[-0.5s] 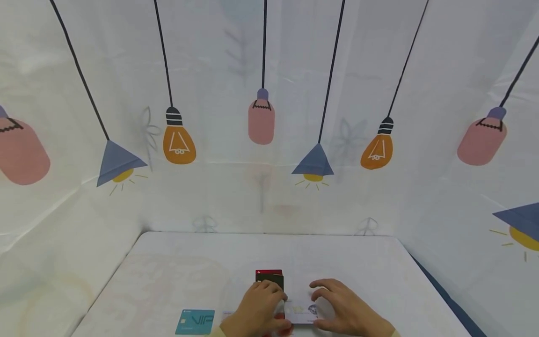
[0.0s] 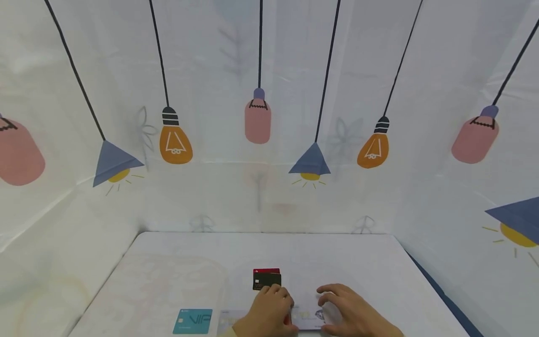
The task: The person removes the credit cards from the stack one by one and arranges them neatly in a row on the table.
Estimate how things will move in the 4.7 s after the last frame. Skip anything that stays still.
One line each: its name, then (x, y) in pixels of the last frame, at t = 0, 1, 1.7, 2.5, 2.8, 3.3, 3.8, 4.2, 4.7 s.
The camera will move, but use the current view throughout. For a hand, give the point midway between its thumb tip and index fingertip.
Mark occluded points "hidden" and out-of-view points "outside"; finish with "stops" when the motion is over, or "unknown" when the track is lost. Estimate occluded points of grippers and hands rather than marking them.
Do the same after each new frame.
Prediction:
left hand: (296, 326) (300, 329) (300, 328) (300, 328) (300, 328) (295, 318) (272, 297) (260, 289) (256, 284)
right hand: (322, 322) (324, 328) (325, 328) (324, 328) (321, 327) (313, 311) (305, 299) (298, 295) (284, 288)

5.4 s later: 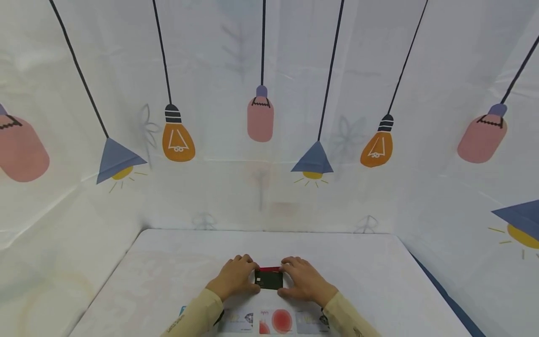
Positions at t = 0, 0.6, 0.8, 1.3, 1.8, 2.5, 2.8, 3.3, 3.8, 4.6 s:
black credit card: (269, 280) (268, 280) (268, 281) (269, 283) (270, 286) (291, 294) (300, 300) (317, 306) (330, 313) (348, 322)
left hand: (259, 284) (258, 285) (258, 286) (258, 287) (260, 289) (280, 299) (289, 305) (308, 314) (320, 320) (337, 328)
right hand: (279, 286) (279, 286) (279, 287) (279, 290) (282, 293) (302, 299) (312, 304) (331, 311) (342, 319) (360, 326)

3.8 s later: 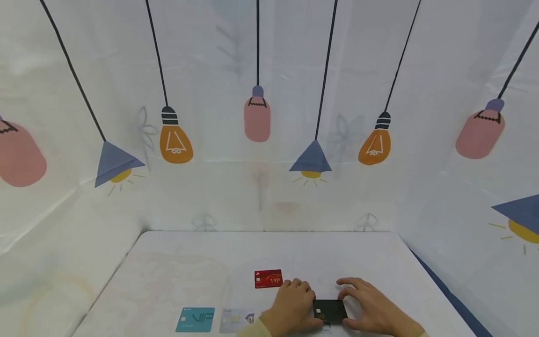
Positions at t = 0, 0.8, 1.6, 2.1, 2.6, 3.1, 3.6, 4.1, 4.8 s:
black credit card: (329, 312) (347, 322) (347, 323) (346, 319) (338, 316) stops
left hand: (320, 318) (338, 326) (338, 329) (339, 325) (337, 319) (308, 294) (270, 279) (257, 284) (258, 283)
right hand: (342, 317) (360, 324) (361, 330) (359, 328) (357, 313) (333, 296) (303, 285) (282, 280) (278, 283)

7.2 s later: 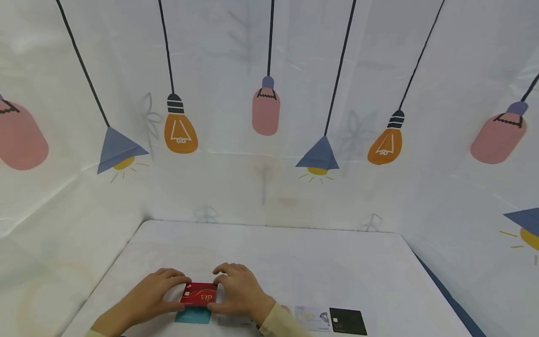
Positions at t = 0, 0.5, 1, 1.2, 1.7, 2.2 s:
red VIP credit card: (199, 294) (176, 299) (163, 303) (159, 305) (158, 308) (157, 309)
left hand: (186, 300) (163, 306) (146, 311) (142, 313) stops
right hand: (208, 301) (185, 306) (170, 311) (166, 313) (167, 320) (168, 321)

